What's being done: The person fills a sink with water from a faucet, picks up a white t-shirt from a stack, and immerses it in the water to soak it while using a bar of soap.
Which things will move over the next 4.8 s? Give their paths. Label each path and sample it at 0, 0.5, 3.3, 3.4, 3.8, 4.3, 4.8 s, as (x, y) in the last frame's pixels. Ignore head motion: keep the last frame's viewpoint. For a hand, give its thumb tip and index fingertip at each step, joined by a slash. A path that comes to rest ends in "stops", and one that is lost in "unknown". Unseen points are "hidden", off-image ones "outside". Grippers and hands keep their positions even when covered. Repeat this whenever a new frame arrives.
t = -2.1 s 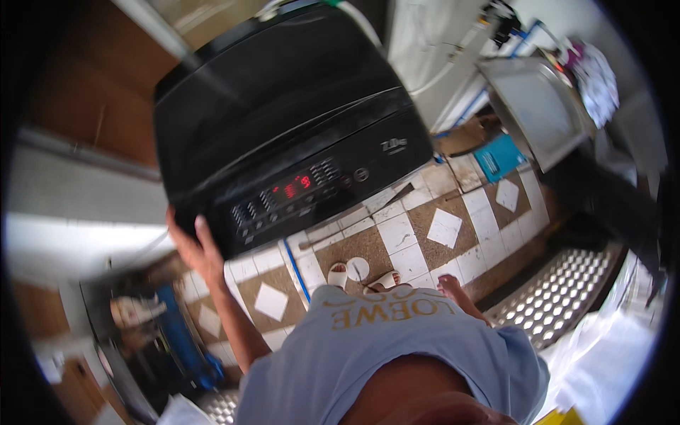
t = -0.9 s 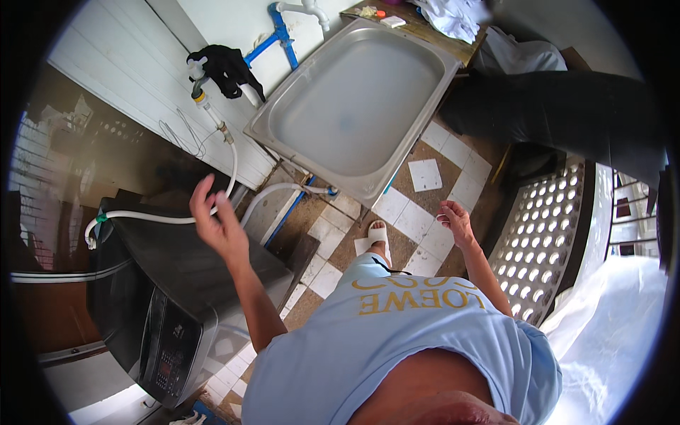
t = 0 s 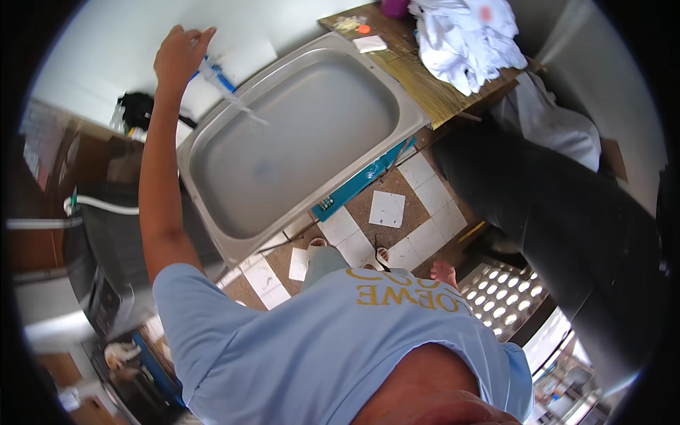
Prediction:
left hand: (212, 32)/(200, 34) (242, 195)/(222, 190) (226, 223)/(210, 228) (226, 222)/(210, 228) (224, 227)/(209, 229) (225, 229)/(210, 230) (240, 215)/(223, 220)
right hand: (435, 265)/(432, 265) (442, 243)/(440, 243) (402, 104)/(402, 88) (402, 104)/(402, 88) (400, 108)/(401, 91) (401, 109)/(402, 92) (396, 111)/(396, 92)

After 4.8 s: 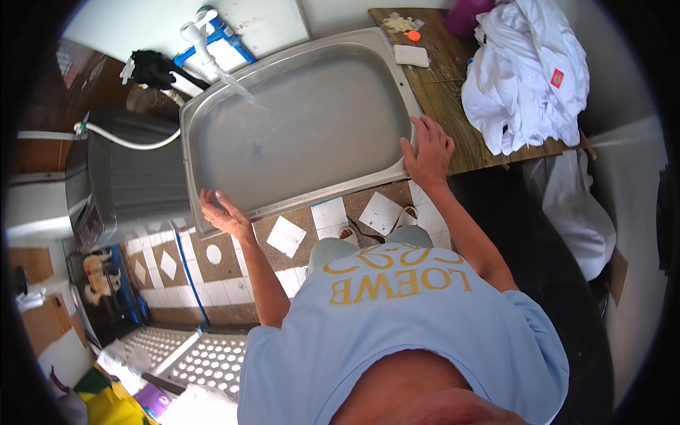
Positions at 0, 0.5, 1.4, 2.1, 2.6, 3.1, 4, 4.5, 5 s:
pale yellow crumpled scraps: (398, 22) (398, 22) (393, 26) (406, 25) (407, 15) (426, 23) (399, 16) (407, 20) (405, 28)
left hand: (217, 193)/(202, 192) (212, 199)/(201, 201) (213, 199)/(205, 201) (216, 198)/(214, 199) (218, 198)/(216, 200) (221, 196)/(219, 199) stops
right hand: (404, 141)/(413, 120) (409, 111)/(422, 80) (395, 28)/(387, 19) (409, 26)/(407, 20) (411, 19)/(408, 13) (427, 27)/(429, 24) (399, 21)/(395, 12) (408, 27)/(406, 24) (405, 29)/(410, 27)

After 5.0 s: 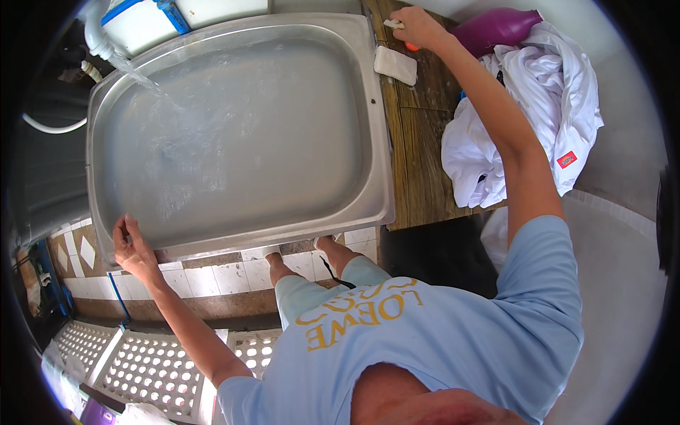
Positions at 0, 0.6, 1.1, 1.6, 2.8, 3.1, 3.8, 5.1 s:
pale yellow crumpled scraps: (394, 24) (340, 211) (318, 246) (343, 219) (345, 207) (340, 201) (333, 207) (346, 224)
white plastic bag: hidden hidden (302, 180) (302, 180) (322, 145) (320, 153) (314, 156) (326, 205)
left hand: (128, 217)/(128, 218) (135, 211)/(131, 208) (225, 268)/(222, 265) (292, 222)/(291, 216) (332, 156)/(335, 148) (329, 172)/(334, 161) (320, 179)/(326, 165) (314, 212)/(322, 185)
right hand: (395, 27)/(401, 26) (329, 213)/(328, 209) (311, 247)/(310, 246) (336, 213)/(335, 211) (342, 201)/(341, 199) (337, 196)/(336, 193) (329, 202)/(329, 199) (342, 212)/(340, 210)

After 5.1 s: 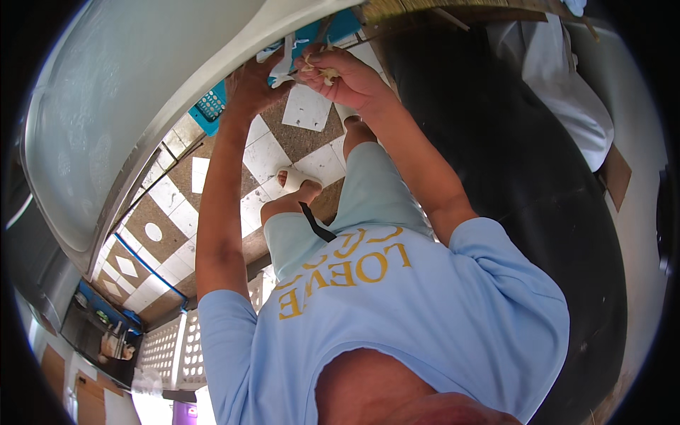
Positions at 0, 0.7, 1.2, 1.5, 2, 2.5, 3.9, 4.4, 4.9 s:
pale yellow crumpled scraps: (324, 72) (335, 106) (357, 151) (370, 128) (357, 137) (285, 156) (287, 166) (301, 166) (317, 146)
white plastic bag: (280, 58) (274, 34) (278, 23) (248, 49) outside outside outside outside outside
left hand: (288, 84)/(282, 49) (237, 67)/(235, 52) (218, 49)/(206, 39) (206, 73)/(193, 65) (244, 139)/(245, 124) (250, 56)/(250, 51) (285, 15)/outside (304, 13)/(320, 1) (298, 7)/outside
right hand: (310, 58)/(306, 57) (323, 99)/(322, 100) (347, 141)/(347, 137) (359, 122)/(357, 121) (352, 125)/(352, 121) (275, 159)/(276, 163) (282, 166)/(284, 168) (294, 168)/(293, 167) (309, 147)/(309, 146)

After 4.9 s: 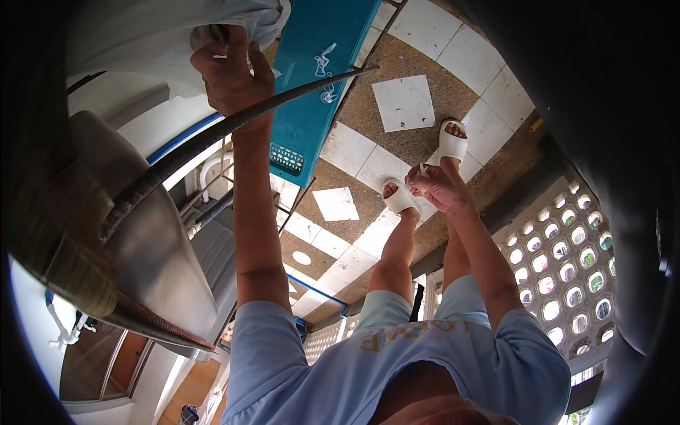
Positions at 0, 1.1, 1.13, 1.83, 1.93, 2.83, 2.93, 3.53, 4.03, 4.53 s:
pale yellow crumpled scraps: (421, 178) (396, 200) (397, 200) (402, 202) (404, 203) (406, 198) (411, 195) (373, 179) hidden hidden
white plastic bag: (218, 27) (213, 32) (214, 32) (217, 81) (217, 81) (217, 81) (217, 81) hidden hidden hidden
white fabric strips: (325, 73) (325, 73) (325, 73) (325, 73) (325, 73) (324, 98) (325, 103) (357, 187) hidden hidden
left hand: (256, 47)/(244, 24) (257, 43)/(238, 26) (258, 45)/(238, 28) (341, 134)/(335, 122) (330, 116)/(323, 105) (325, 100)/(327, 94) (323, 105)/(325, 100) (351, 191)/(349, 183) (321, 225)/(311, 218) (300, 267)/(288, 265)
right hand: (411, 184)/(411, 181) (393, 200)/(394, 198) (392, 201)/(393, 199) (398, 206)/(399, 205) (397, 207)/(398, 206) (399, 204)/(400, 204) (403, 199)/(404, 199) (357, 169)/(359, 164) (314, 197)/(308, 199) (294, 239)/(295, 240)

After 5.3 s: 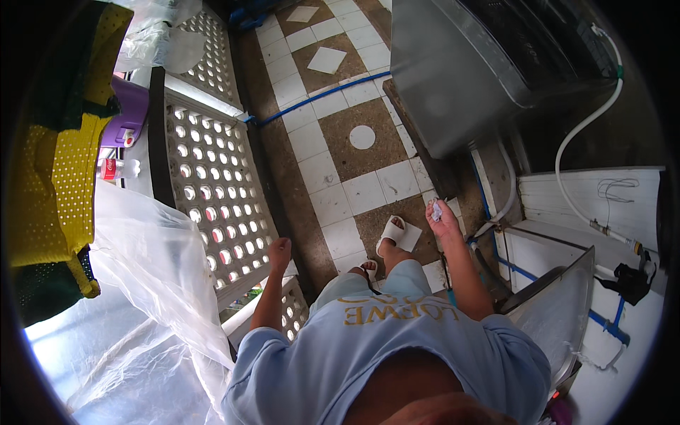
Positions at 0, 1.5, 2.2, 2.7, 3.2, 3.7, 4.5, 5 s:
pale yellow crumpled scraps: (436, 207) (383, 53) (368, 20) (325, 11) (315, 2) outside (272, 13) (263, 21)
white fabric strips: (437, 214) (385, 58) (372, 24) (328, 13) (318, 4) outside (271, 17) (266, 22)
blue dustpan with long black handle: (248, 21) (248, 21) (248, 21) (255, 20) (252, 21) (256, 16) (271, 14) (271, 14)
left hand: (289, 241)/(288, 240) (275, 105)/(274, 108) (256, 40)/(255, 41) outside outside outside (228, 9)/(222, 7) (233, 8)/(228, 5)
right hand: (436, 196)/(434, 198) (384, 52)/(383, 52) (372, 23)/(371, 23) (331, 13)/(330, 14) (321, 4)/(322, 4) outside (271, 13)/(274, 14) (275, 14)/(273, 14)

